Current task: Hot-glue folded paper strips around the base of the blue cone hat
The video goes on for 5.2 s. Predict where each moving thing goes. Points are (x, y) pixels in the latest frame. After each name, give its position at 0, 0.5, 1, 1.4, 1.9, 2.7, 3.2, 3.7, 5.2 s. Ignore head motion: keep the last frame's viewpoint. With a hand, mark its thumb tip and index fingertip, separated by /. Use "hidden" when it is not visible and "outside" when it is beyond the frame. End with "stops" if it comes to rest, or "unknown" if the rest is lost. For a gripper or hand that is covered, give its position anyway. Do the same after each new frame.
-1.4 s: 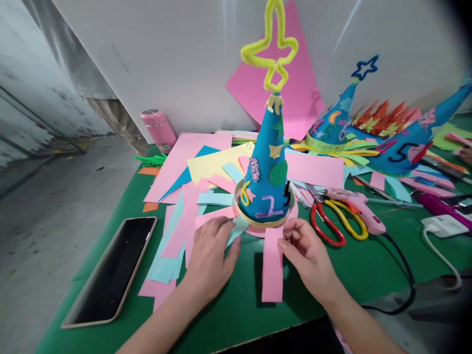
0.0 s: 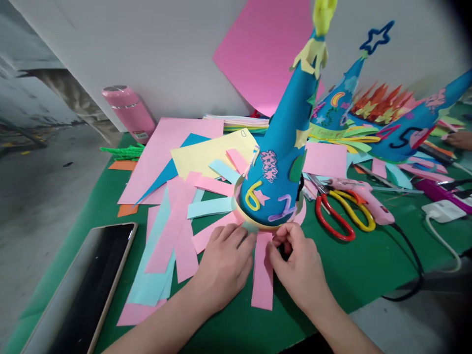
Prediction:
left hand: (250, 249)/(257, 242) (252, 253)/(263, 240) (251, 253)/(264, 238) (251, 253)/(265, 237) (251, 252)/(265, 236) (245, 245)/(259, 237) (251, 252)/(264, 237) stops
right hand: (272, 243)/(277, 240) (273, 242)/(282, 235) (272, 241)/(280, 232) (272, 239)/(277, 229) (282, 252)/(269, 241) (278, 251)/(264, 236) stops

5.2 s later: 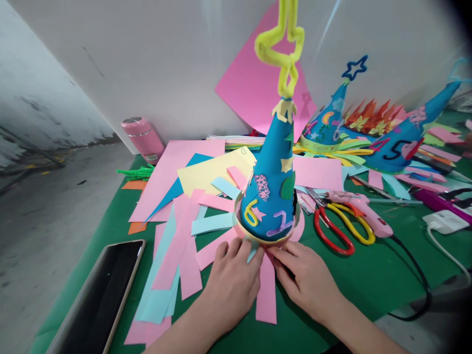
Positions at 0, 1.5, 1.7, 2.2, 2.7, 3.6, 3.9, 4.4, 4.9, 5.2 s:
folded pink paper strip: (266, 288) (270, 294) (273, 296) (250, 294) stops
light blue paper strip: (156, 293) (156, 293) (156, 293) (156, 293) (156, 293) (156, 293) (156, 293) (156, 293) (156, 293) (166, 286)
long pink paper strip: (174, 246) (174, 246) (174, 246) (174, 246) (174, 246) (174, 246) (178, 240) (178, 241) (164, 237) (164, 243)
left hand: (256, 268)/(265, 249) (257, 268)/(266, 250) (257, 270)/(266, 251) (251, 279)/(256, 260) (197, 287)/(202, 271) (177, 269)/(164, 262) (175, 263)/(164, 267) (176, 252)/(163, 274) (161, 252)/(161, 266) (158, 255)/(155, 267)
right hand: (279, 262)/(265, 252) (280, 261)/(267, 253) (280, 262)/(267, 253) (308, 239)/(303, 217) (273, 216)/(285, 149) (266, 204)/(304, 154) (282, 261)/(283, 241) (281, 262)/(277, 238) (276, 262)/(266, 238) (276, 263)/(266, 240)

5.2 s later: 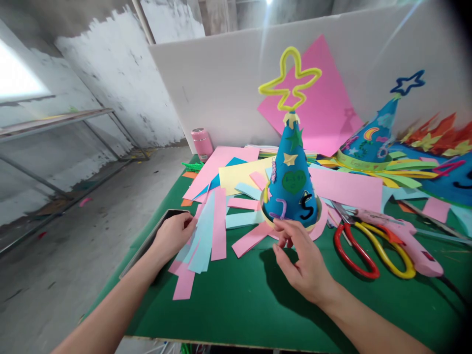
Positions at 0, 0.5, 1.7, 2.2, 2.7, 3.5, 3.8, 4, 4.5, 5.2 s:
light blue paper strip: (198, 242) (203, 251) (184, 239) (138, 234) (276, 261) (280, 245) (279, 245) (279, 245) (279, 246) (272, 272)
left hand: (197, 219)/(194, 228) (204, 265)/(203, 250) (153, 252)/(161, 241) unknown
right hand: (279, 247)/(273, 223) (245, 273)/(230, 252) (209, 255)/(201, 241) (195, 280)/(196, 289) (273, 248)/(281, 268) (282, 236)/(276, 250) (282, 237)/(281, 252) (282, 239)/(276, 250) (281, 239)/(276, 250) (303, 235)/(295, 248)

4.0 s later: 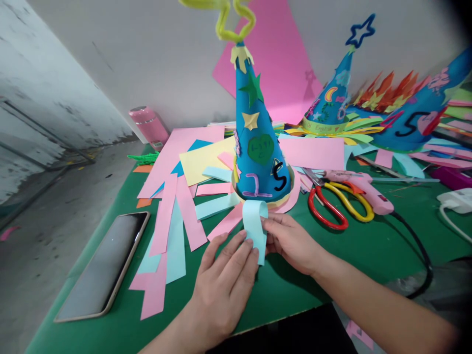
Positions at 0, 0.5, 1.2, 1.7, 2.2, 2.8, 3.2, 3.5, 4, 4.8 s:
light blue paper strip: (254, 226) (254, 227) (248, 259) (252, 250) (249, 257) (254, 264) (255, 267) (254, 267) (253, 267) (250, 271)
left hand: (250, 266)/(262, 254) (255, 264)/(262, 251) (226, 252)/(233, 254) (249, 235)/(253, 229) (243, 232)/(233, 256) (248, 235)/(240, 260) (249, 235)/(239, 261) (248, 235)/(239, 262) (247, 236)/(239, 261) (247, 237)/(235, 258)
right hand: (256, 219)/(252, 232) (255, 219)/(252, 232) (277, 209)/(271, 225) (252, 224)/(262, 232) (250, 226)/(258, 236) (246, 229)/(252, 239) (246, 229)/(253, 239) (246, 229)/(254, 240) (245, 232)/(252, 239) (243, 234)/(250, 239)

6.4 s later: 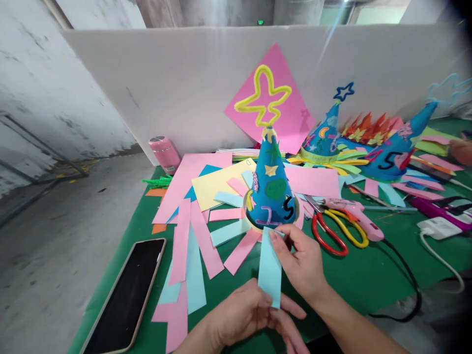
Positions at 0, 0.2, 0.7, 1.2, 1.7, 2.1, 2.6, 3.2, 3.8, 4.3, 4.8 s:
light blue paper strip: (270, 267) (283, 251) (274, 257) (275, 253) (279, 257) (281, 256) (287, 259) (277, 291) (276, 297) (300, 285) (295, 285)
pink hot glue gun: (358, 214) (358, 214) (358, 214) (358, 214) (358, 214) (358, 214) (358, 214) (358, 214) (358, 214) (356, 212) (383, 205)
left hand: (277, 302)/(310, 323) (284, 305)/(309, 324) (282, 276)/(276, 296) (281, 276)/(278, 295) (283, 277)/(277, 297) (283, 281)/(274, 300) (284, 281)/(296, 314) (277, 275)/(269, 288) (280, 266)/(271, 281) (305, 258)/(294, 273) (299, 258)/(292, 272)
right hand: (273, 237)/(272, 241) (290, 226)/(290, 230) (281, 231)/(282, 235) (269, 264)/(273, 282) (282, 235)/(276, 235) (286, 233)/(282, 232) (291, 236)/(286, 232) (275, 258)/(270, 262) (314, 243)/(309, 234) (359, 224)/(360, 217) (382, 221)/(380, 217)

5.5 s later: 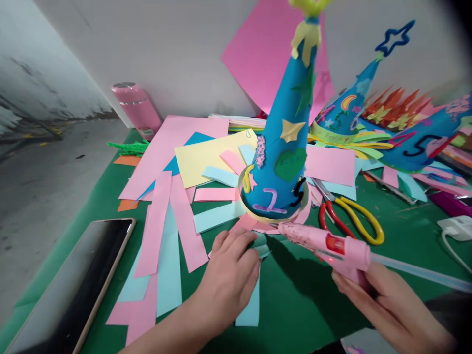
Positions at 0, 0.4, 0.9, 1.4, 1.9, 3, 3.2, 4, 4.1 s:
pink hot glue gun: (336, 250) (319, 247) (320, 246) (312, 247) (316, 247) (309, 244) (312, 245) (321, 248) (323, 249)
left hand: (255, 260)/(261, 263) (248, 256)/(256, 256) (243, 255)/(255, 256) (244, 254)/(255, 256) (245, 253)/(254, 256) stops
right hand: (337, 287)/(329, 277) (320, 281)/(313, 267) (319, 278)/(315, 265) (313, 273)/(309, 252) (317, 274)/(313, 256) (314, 276)/(309, 259) (313, 273)/(307, 254) (322, 279)/(316, 261) (322, 283)/(319, 264)

